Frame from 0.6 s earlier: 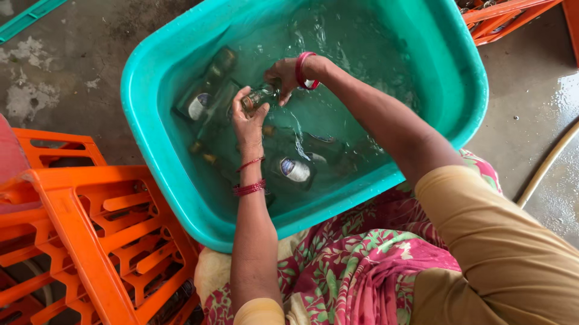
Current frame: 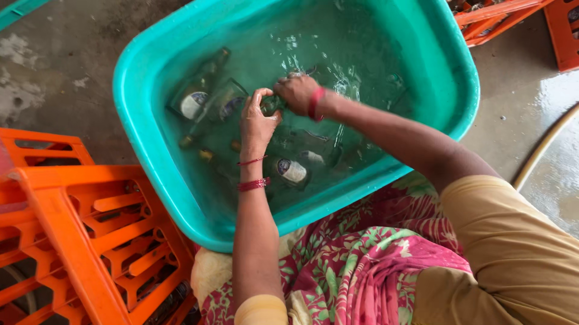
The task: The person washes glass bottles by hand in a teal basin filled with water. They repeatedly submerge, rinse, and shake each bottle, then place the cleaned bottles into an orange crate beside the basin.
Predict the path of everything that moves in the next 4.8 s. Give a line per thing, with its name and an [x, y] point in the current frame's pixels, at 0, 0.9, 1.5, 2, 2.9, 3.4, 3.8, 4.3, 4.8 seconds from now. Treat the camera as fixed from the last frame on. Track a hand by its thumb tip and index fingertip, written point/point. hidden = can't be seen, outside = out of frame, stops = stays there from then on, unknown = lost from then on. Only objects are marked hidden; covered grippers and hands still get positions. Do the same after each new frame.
clear glass bottle with blue and white label: [280, 97] [297, 100] [300, 98] [300, 101] [299, 97] [297, 96] [283, 105] [286, 100] [287, 94]
left hand: [278, 107]/[268, 93] [283, 107]/[279, 101] [303, 125]/[287, 101] [308, 120]/[292, 100] [290, 120]/[285, 98] [263, 93]/[244, 74] [245, 104]/[233, 100] [246, 105]/[241, 88] [254, 103]/[250, 86]
right hand: [286, 99]/[280, 88] [296, 114]/[282, 98] [303, 117]/[290, 102] [310, 105]/[299, 90] [315, 114]/[304, 87] [336, 95]/[329, 69] [326, 85]/[316, 77] [329, 77]/[316, 90] [334, 72]/[324, 82]

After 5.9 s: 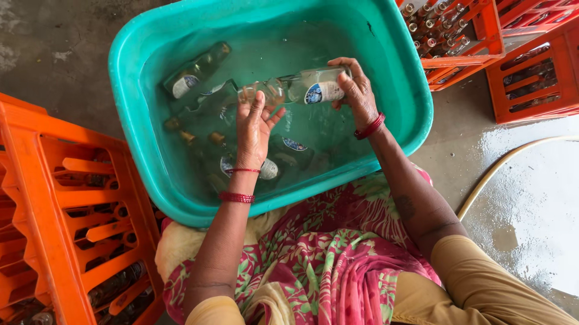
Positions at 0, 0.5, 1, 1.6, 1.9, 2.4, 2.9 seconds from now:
clear glass bottle with blue and white label: [294, 89] [307, 84] [305, 87] stops
left hand: [258, 95]/[258, 85] [254, 101]/[260, 79] [244, 102]/[255, 79] stops
right hand: [342, 75]/[333, 64] [366, 56]/[346, 58] [360, 64]/[346, 57] [359, 67]/[346, 58] [360, 66]/[346, 57] [359, 71]/[346, 57] [358, 73]/[347, 57]

